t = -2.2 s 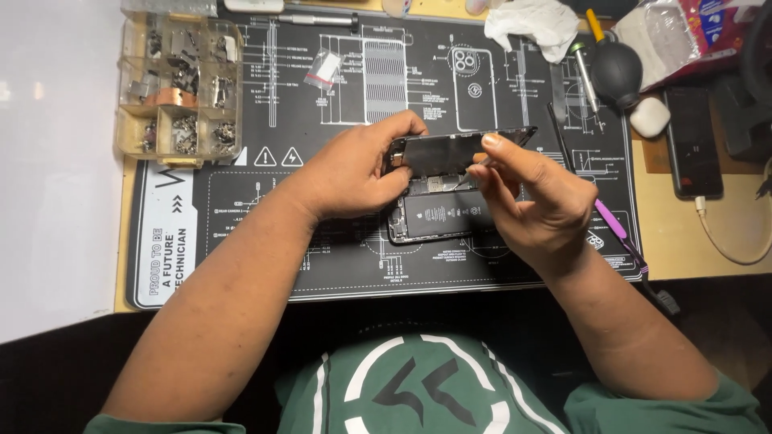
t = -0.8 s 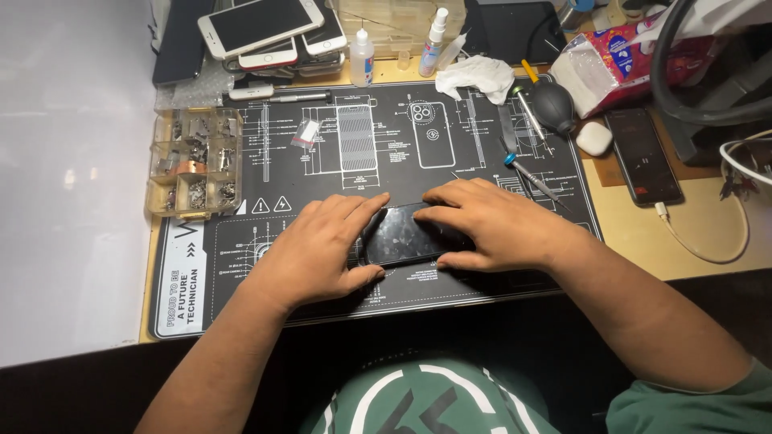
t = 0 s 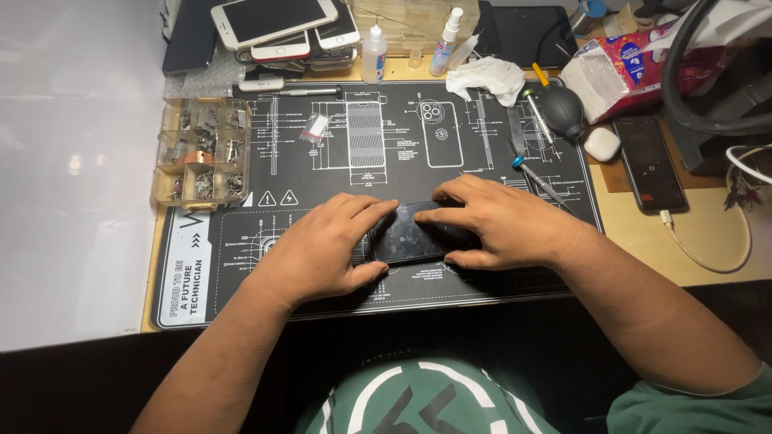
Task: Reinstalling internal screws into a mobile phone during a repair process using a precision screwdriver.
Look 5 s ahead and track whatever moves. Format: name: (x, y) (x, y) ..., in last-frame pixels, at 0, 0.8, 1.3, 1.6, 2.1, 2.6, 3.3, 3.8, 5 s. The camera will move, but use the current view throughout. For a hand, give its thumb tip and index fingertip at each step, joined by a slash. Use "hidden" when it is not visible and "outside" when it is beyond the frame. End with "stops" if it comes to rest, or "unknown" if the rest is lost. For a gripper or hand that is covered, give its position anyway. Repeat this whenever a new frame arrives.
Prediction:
black phone screen panel: (420, 231) (420, 232) (418, 211) (423, 202) (442, 193) (431, 195) (429, 198) (427, 199) (421, 194)
silver screwdriver with blue cap: (539, 182) (539, 182) (539, 182) (539, 182) (539, 182) (539, 169) (500, 93) (491, 101) (419, 158)
left hand: (380, 270)/(392, 205) (381, 269)/(389, 195) (374, 222)/(385, 206) (371, 200)/(380, 191) (417, 192)/(426, 179) (413, 201)/(424, 189) (409, 205)/(427, 192) (411, 203)/(427, 192) (418, 200)/(433, 186)
right hand: (450, 259)/(425, 222) (451, 259)/(428, 210) (459, 205)/(441, 198) (471, 191)/(458, 179) (473, 192)/(462, 177) (538, 185)/(544, 176) (489, 116)/(494, 105) (485, 117)/(489, 110) (448, 192)/(444, 183)

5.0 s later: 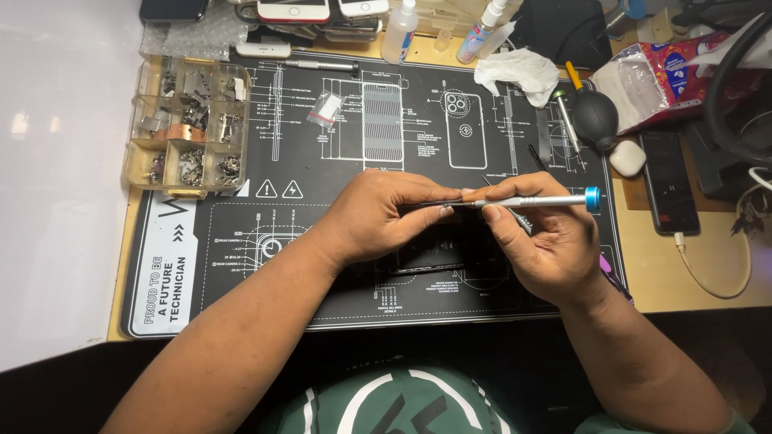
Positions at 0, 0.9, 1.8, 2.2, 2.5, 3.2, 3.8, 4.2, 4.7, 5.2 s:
silver screwdriver with blue cap: (534, 201) (528, 207) (469, 204) (468, 204) (472, 197) (479, 196) (479, 197) (605, 131) (544, 115) (535, 116)
left hand: (447, 211)/(465, 197) (444, 212)/(464, 198) (442, 211)/(458, 198) (443, 211)/(459, 200) (443, 213)/(465, 200) (444, 212)/(463, 196) (445, 211)/(462, 194) (445, 216)/(458, 194) (448, 209)/(461, 197) (443, 196)/(455, 184)
right hand: (488, 209)/(484, 197) (486, 215)/(483, 200) (458, 228)/(491, 188) (472, 216)/(481, 189) (477, 199)/(487, 163) (462, 205)/(487, 174) (457, 208)/(497, 174) (550, 136)/(566, 119) (512, 118)/(518, 114) (506, 119)/(509, 113)

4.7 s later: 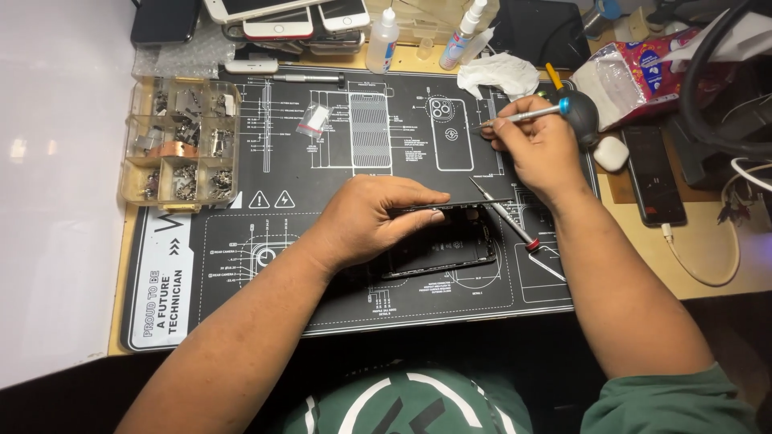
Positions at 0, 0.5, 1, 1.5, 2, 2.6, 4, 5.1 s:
black phone screen panel: (449, 206) (446, 198) (447, 190) stops
silver screwdriver with blue cap: (528, 116) (520, 118) (539, 119) (545, 124) (538, 154) (514, 169) (514, 173) (525, 171)
left hand: (438, 211)/(450, 198) (433, 198)/(443, 187) (428, 189)/(438, 183) (431, 191)/(440, 185) (436, 192)/(430, 184) (441, 194)/(438, 185) (439, 195)/(436, 189) (434, 191)/(429, 174)
right hand: (498, 121)/(503, 116) (491, 122)/(495, 116) (509, 120)/(514, 118) (516, 125)/(516, 123) (504, 166)/(509, 153) (475, 179)/(475, 172) (475, 183)/(472, 172) (485, 179)/(490, 170)

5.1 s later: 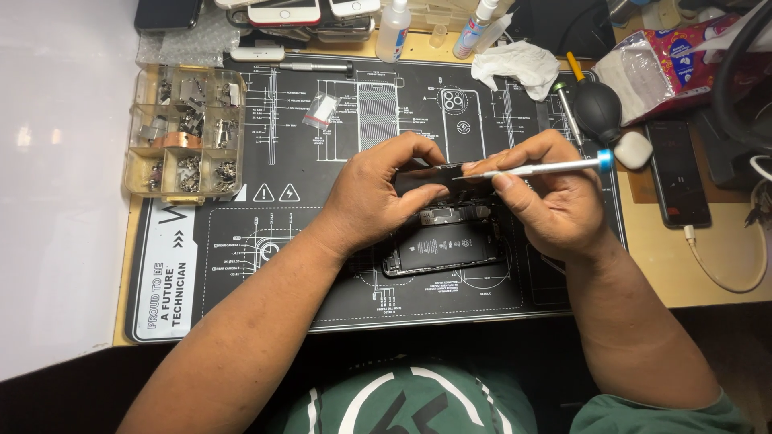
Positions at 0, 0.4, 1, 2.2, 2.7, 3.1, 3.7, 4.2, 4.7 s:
silver screwdriver with blue cap: (539, 169) (573, 164) (566, 168) (532, 130) (531, 134) (532, 129) (526, 129) (525, 130) (509, 128)
left hand: (442, 187)/(438, 169) (440, 193)/(450, 177) (442, 191)/(451, 176) (442, 188)/(455, 175) (444, 190)/(454, 176) (444, 189)/(453, 175) (443, 189)/(455, 176) stops
right hand: (496, 177)/(501, 166) (527, 168)/(529, 160) (522, 171)/(519, 163) (489, 155)/(615, 52) (515, 135)/(558, 86) (547, 113)/(571, 62) (530, 123)/(557, 75) (488, 155)/(592, 68) (479, 146)/(569, 62)

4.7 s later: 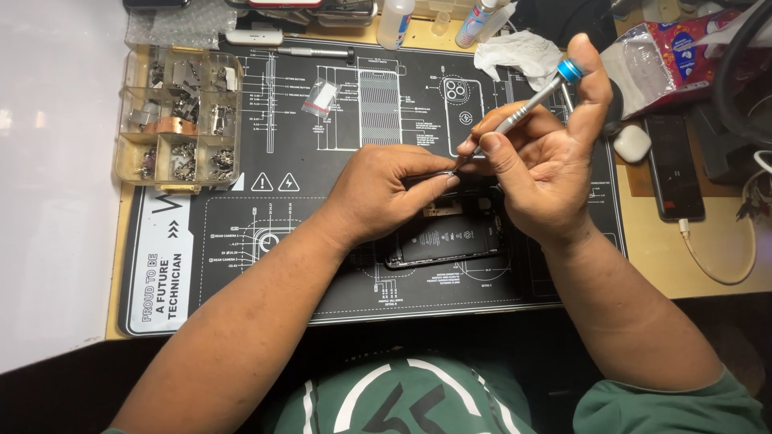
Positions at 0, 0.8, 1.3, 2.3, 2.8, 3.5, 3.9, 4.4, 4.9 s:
silver screwdriver with blue cap: (517, 117) (492, 128) (495, 129) (491, 132) (492, 134) (486, 130) (574, 97) (556, 87) (548, 89)
right hand: (486, 135)/(581, 50) (480, 144)/(520, 70) (497, 141)/(526, 71) (491, 125)/(521, 78) (484, 141)/(519, 82) (472, 133)/(506, 84) (529, 113)/(591, 49) (524, 92)/(538, 85) (519, 95)/(531, 88)

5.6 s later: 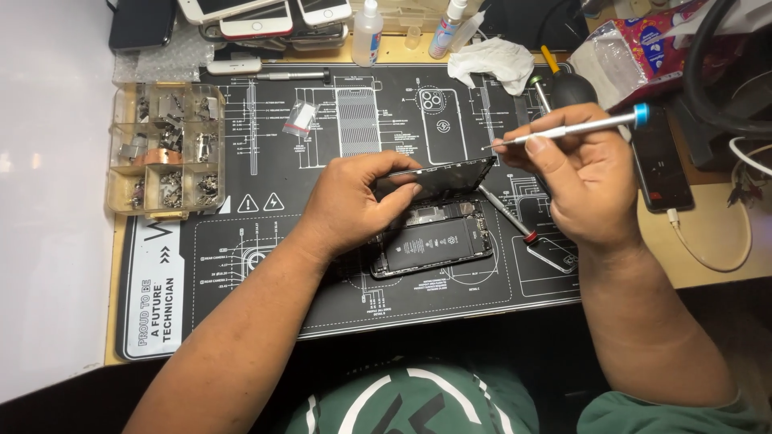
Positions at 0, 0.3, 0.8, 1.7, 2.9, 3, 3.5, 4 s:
silver screwdriver with blue cap: (567, 130) (566, 141) (563, 147) (564, 150) (521, 125) (522, 127) stops
right hand: (533, 138)/(533, 131) (534, 148)/(536, 140) (530, 155)/(533, 146) (528, 158)/(532, 149) (494, 150)/(546, 75) (530, 124)/(552, 66) (526, 119)/(556, 69) (526, 111)/(555, 78)

